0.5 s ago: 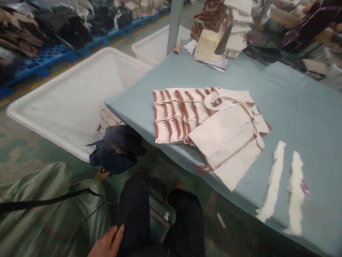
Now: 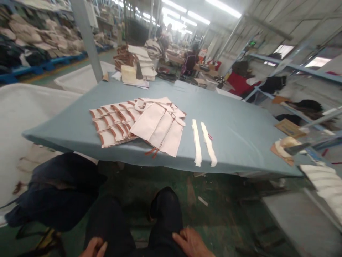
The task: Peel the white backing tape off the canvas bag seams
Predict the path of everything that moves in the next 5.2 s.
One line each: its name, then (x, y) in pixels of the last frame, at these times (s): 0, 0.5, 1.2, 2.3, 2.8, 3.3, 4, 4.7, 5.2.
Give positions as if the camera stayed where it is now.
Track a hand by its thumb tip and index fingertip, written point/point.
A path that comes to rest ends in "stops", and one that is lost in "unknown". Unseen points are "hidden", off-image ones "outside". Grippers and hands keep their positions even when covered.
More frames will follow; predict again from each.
right hand: (173, 233)/(183, 246) (177, 220)/(182, 228) (198, 146)/(200, 148) (196, 156)/(198, 154) (189, 160)/(194, 151) (194, 150)/(192, 152) (192, 148)/(192, 152) (205, 139)/(203, 143) (200, 140)/(200, 145)

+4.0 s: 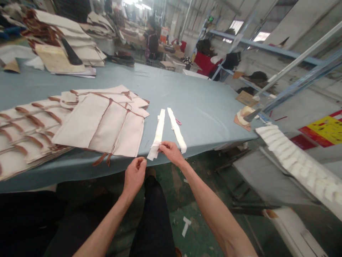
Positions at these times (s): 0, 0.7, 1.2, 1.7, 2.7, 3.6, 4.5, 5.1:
white tape strip: (158, 139) (159, 141) (160, 137) (162, 130) (170, 88) (151, 116) (140, 121) (101, 140)
cream canvas bag with brown trim: (102, 125) (102, 125) (102, 125) (102, 125) (102, 125) (112, 129) (53, 139) (6, 156)
left hand: (145, 159)/(146, 159) (146, 148)/(147, 143) (159, 154)/(162, 150) (160, 149)/(161, 146) (162, 151)/(160, 144) (75, 124)/(61, 124) outside (41, 208)/(87, 192)
right hand: (156, 144)/(157, 148) (166, 130)/(166, 135) (162, 132)/(164, 137) (165, 120)/(165, 125) (172, 75)/(168, 76) (145, 94)/(151, 102) (122, 108)/(135, 117) (4, 109)/(79, 126)

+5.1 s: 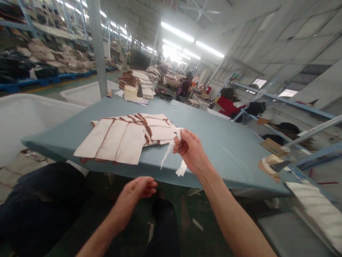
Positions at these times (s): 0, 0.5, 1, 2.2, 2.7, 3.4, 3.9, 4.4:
white tape strip: (170, 146) (152, 210) (141, 233) hidden hidden (166, 229) (142, 249) (144, 242)
cream canvas bag with brown trim: (113, 141) (113, 141) (113, 141) (113, 141) (114, 146) (143, 237) (117, 242) outside
left hand: (145, 171)/(150, 176) (141, 189)/(146, 188) (145, 247)/(158, 236) (145, 126)/(143, 121) (134, 130)/(132, 132) (127, 229)/(130, 226) (126, 248)/(128, 255) (126, 245)/(128, 255)
right hand: (177, 129)/(180, 138) (171, 219)/(170, 224) (153, 242)/(150, 230) unknown

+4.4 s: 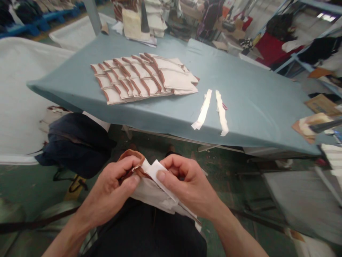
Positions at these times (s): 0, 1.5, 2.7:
white tape strip: (159, 173) (169, 158) (155, 171)
cream canvas bag with brown trim: (152, 187) (150, 175) (150, 183)
left hand: (140, 174)/(144, 182) (147, 173)/(153, 171) (151, 165)/(140, 190)
right hand: (153, 172)/(155, 177) (174, 157)/(169, 162) (161, 170)/(160, 174)

